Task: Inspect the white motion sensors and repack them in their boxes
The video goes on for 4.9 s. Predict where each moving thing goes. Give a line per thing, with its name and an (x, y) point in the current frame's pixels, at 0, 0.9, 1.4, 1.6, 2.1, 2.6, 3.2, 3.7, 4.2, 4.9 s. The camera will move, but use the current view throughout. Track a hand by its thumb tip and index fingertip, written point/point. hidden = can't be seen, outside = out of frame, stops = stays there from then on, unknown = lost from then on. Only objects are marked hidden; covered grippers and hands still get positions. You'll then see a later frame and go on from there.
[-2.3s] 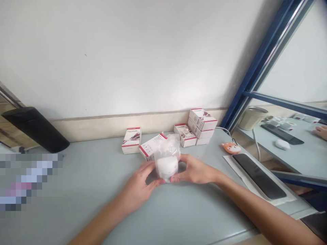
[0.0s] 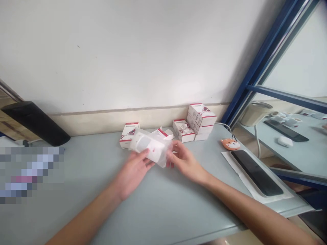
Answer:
white motion sensor in clear bag: (150, 148) (149, 149) (168, 151) (169, 153) (162, 159) (155, 149) (162, 153) (184, 123) (172, 138) (173, 135)
red and white detector box: (161, 134) (161, 134) (161, 134) (161, 134) (161, 134) (161, 134) (161, 134) (158, 139) (156, 155) (158, 157)
left hand: (149, 147)/(151, 137) (158, 155)/(153, 144) (161, 164)/(157, 145) (160, 164)/(163, 149) (152, 152)/(162, 151) (147, 154)/(152, 170) (159, 142)/(156, 158) (165, 145)/(160, 126) (160, 156)/(161, 142) (165, 157)/(160, 142)
right hand: (168, 150)/(169, 150) (167, 152)/(169, 151) (183, 143)/(186, 144) (182, 145)/(185, 145) (177, 145)/(177, 147) (174, 147)/(175, 151) (173, 170)/(161, 146) (184, 140)/(186, 126) (172, 156)/(176, 142) (174, 152)/(176, 149)

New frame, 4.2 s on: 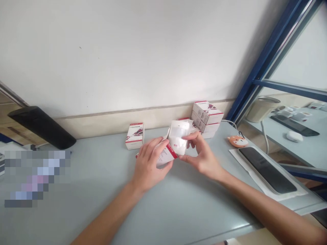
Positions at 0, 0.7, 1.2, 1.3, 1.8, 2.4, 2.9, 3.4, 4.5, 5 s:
white motion sensor in clear bag: (179, 137) (180, 134) (170, 138) (166, 136) (160, 149) hidden hidden hidden hidden hidden
small white mounting bracket: hidden hidden hidden hidden hidden hidden (157, 137) (161, 141) hidden (158, 144)
left hand: (167, 156)/(169, 142) (172, 157)/(168, 142) (173, 157)/(155, 137) (171, 155)/(153, 136) (172, 156)/(158, 154) (160, 154)/(153, 140) (160, 156)/(152, 141) (159, 157)/(161, 142) (161, 157)/(157, 141) (161, 155)/(156, 137)
right hand: (179, 156)/(184, 142) (182, 151)/(184, 148) (184, 153)/(184, 130) (184, 152)/(176, 137) (197, 136)/(192, 129) (188, 129)/(190, 123) (164, 141)/(160, 134) (166, 135)/(164, 134) (161, 142)/(161, 141) (165, 140)/(165, 143)

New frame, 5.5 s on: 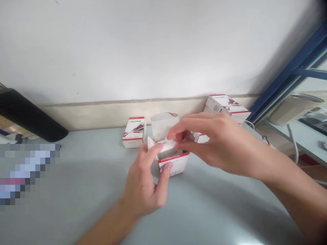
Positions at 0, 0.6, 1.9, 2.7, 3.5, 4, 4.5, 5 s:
red and white detector box: (173, 161) (168, 161) (166, 160) (155, 133) (137, 136) (143, 133) stops
red and white detector box: (134, 132) (134, 132) (134, 132) (127, 131) (113, 136) (117, 140) stops
red and white detector box: (197, 128) (197, 128) (197, 128) (197, 128) (197, 128) (187, 127) (173, 133) (167, 156)
left hand: (165, 165)/(165, 145) (162, 163)/(167, 151) (160, 157)/(162, 142) (136, 139)/(139, 131) (138, 142)/(140, 133) (139, 141)/(143, 132) (149, 141)/(145, 125) (167, 159)/(162, 134)
right hand: (181, 141)/(169, 144) (186, 151)/(179, 151) (178, 156)/(169, 144) (156, 141)/(163, 130) (163, 146)/(148, 135) (189, 136)/(187, 124) (187, 128)/(169, 128) (180, 135)/(173, 130)

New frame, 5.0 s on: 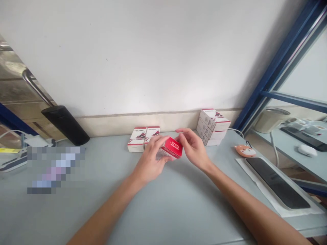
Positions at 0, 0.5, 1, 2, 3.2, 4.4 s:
red and white detector box: (170, 148) (172, 147) (170, 153) (164, 145) (151, 170) (151, 170)
white motion sensor with antenna: hidden hidden hidden hidden (175, 143) (165, 151)
left hand: (170, 155)/(167, 136) (169, 157)/(169, 140) (166, 162)/(174, 158) (167, 158)/(161, 147) (165, 142)/(170, 138) (159, 146)/(169, 143)
right hand: (179, 137)/(174, 134) (187, 131)/(178, 134) (184, 140)/(178, 138) (174, 147)/(170, 146) (189, 128)/(189, 131) (187, 131)/(183, 132)

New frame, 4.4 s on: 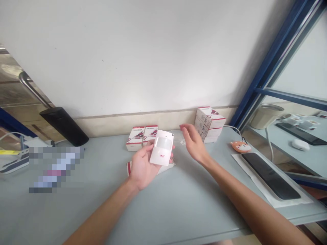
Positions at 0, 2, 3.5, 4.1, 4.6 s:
white motion sensor with antenna: (162, 148) (168, 169) (169, 176) (167, 170) (166, 170)
left hand: (156, 144)/(166, 141) (164, 161)/(177, 173) (162, 169)/(176, 168) (160, 165)/(172, 161) (161, 162)/(171, 161)
right hand: (183, 129)/(180, 130) (234, 106)/(232, 117) (232, 109)/(231, 119) (198, 128)/(200, 136) (178, 155)/(188, 159)

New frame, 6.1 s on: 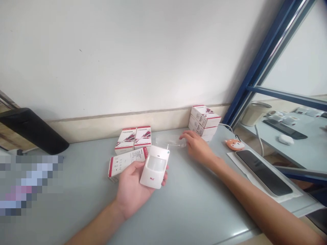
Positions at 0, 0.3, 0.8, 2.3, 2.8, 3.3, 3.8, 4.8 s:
white motion sensor with antenna: (155, 167) (155, 167) (161, 173) (163, 167) (161, 164) (162, 164) (162, 164) (167, 155)
clear plastic bag: (171, 142) (167, 142) (177, 143) (180, 138) (165, 140) (153, 141) (168, 139) (163, 143)
left hand: (148, 163)/(160, 159) (149, 163)/(161, 159) (156, 166)/(166, 164) (158, 162)/(158, 150) (155, 159)/(158, 153) (158, 160)/(156, 160) (158, 160)/(157, 150) (162, 165)/(158, 151)
right hand: (189, 144)/(179, 139) (182, 147)/(176, 144) (181, 147)/(177, 138) (173, 154)/(173, 157) (174, 152)/(169, 149) (174, 152)/(171, 154) (174, 158)/(172, 156) (165, 169)/(165, 153)

